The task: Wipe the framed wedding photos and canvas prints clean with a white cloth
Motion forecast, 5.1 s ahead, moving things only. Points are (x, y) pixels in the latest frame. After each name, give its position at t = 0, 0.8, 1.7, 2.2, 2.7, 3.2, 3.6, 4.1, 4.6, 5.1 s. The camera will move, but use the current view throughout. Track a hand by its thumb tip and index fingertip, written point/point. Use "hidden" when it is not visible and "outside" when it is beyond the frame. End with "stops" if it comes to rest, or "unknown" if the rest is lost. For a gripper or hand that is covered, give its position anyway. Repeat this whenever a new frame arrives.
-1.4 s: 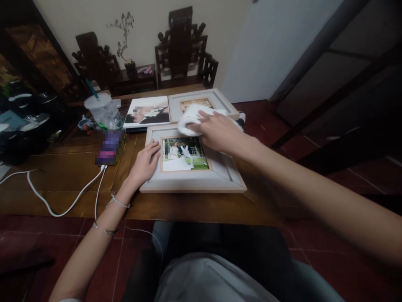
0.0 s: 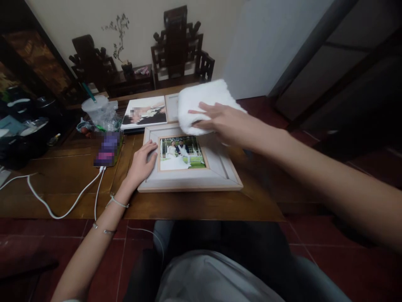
white fluffy cloth: (207, 106) (206, 164) (208, 170) (200, 128) (205, 158) (195, 137) (192, 138) (190, 163) (188, 138) (189, 154)
right hand: (218, 127)/(189, 129) (216, 185)/(182, 179) (218, 191)/(185, 190) (199, 141)/(178, 138) (208, 177)/(181, 178) (197, 151)/(173, 148) (194, 152)/(171, 152) (202, 178)/(172, 177) (194, 150)/(170, 150) (196, 170)/(169, 167)

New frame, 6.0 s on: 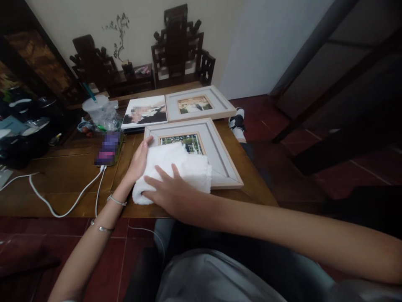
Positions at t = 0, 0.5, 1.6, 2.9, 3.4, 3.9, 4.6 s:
white fluffy cloth: (173, 172) (218, 167) (175, 107) (209, 115) (217, 158) (206, 126) (213, 152)
left hand: (144, 140)/(154, 137) (158, 151)/(159, 144) (158, 152)/(162, 147) stops
right hand: (160, 194)/(145, 193) (216, 187)/(194, 194) (178, 125)/(159, 128) (226, 130)/(200, 128) (230, 178)/(196, 174) (207, 141)/(187, 134) (219, 170)/(188, 160)

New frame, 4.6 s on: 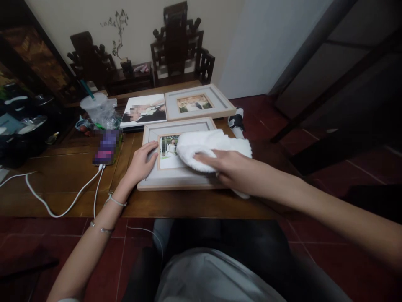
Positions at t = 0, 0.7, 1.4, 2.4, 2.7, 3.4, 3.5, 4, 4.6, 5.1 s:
white fluffy cloth: (213, 151) (217, 157) (201, 121) (201, 123) (203, 142) (202, 123) (201, 119) (210, 176) (194, 125) (201, 175)
right hand: (219, 169)/(188, 159) (224, 175)/(192, 178) (199, 137)/(177, 132) (201, 140)/(178, 135) (205, 158)/(177, 158) (198, 140)/(177, 133) (197, 134)/(177, 128) (229, 196)/(192, 200) (191, 142)/(170, 136) (213, 197)/(180, 199)

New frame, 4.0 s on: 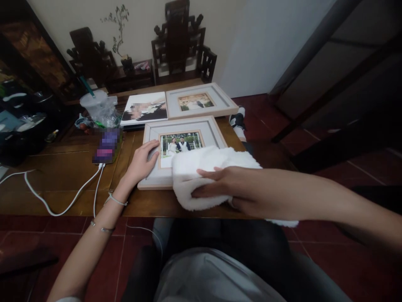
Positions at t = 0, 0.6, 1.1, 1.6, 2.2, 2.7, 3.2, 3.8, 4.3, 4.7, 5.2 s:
white fluffy cloth: (212, 175) (196, 124) (202, 174) (179, 123) (202, 162) (193, 163) (239, 147) (214, 130) (208, 164) (200, 121) (209, 173)
left hand: (158, 152)/(162, 144) (159, 152)/(162, 143) (156, 149)/(158, 142) (153, 142)/(155, 130) (156, 145)/(157, 140) (155, 146)/(156, 139) (158, 151)/(159, 143) stops
right hand: (232, 196)/(193, 200) (192, 140)/(171, 135) (215, 196)/(181, 198) (178, 138)/(155, 140) (203, 182)/(186, 191) (189, 180)/(168, 186) (242, 165)/(215, 169) (211, 145)/(188, 145) (217, 185)/(179, 179) (203, 137)/(179, 136) (222, 197)/(185, 198)

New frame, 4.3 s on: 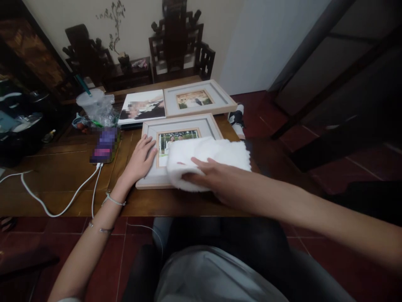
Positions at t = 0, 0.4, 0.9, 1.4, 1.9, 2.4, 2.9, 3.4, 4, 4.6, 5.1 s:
white fluffy cloth: (206, 163) (198, 119) (207, 171) (198, 117) (203, 169) (195, 117) (199, 171) (177, 126) (204, 160) (232, 157) (185, 105)
left hand: (156, 149)/(158, 142) (156, 148)/(158, 142) (156, 148)/(158, 143) (155, 148)/(155, 139) (154, 148)/(155, 140) (152, 147)/(155, 139) (153, 147)/(155, 140) (148, 141)/(151, 129) (153, 144)/(156, 141) (155, 149)/(159, 144) (155, 149)/(162, 145)
right hand: (216, 183)/(178, 178) (201, 135)/(177, 134) (220, 196)/(183, 197) (198, 135)/(174, 130) (221, 190)/(184, 194) (193, 133)/(170, 127) (207, 192)/(177, 200) (170, 143)/(151, 140) (200, 181)/(188, 191) (236, 179)/(209, 187) (188, 124)/(163, 120)

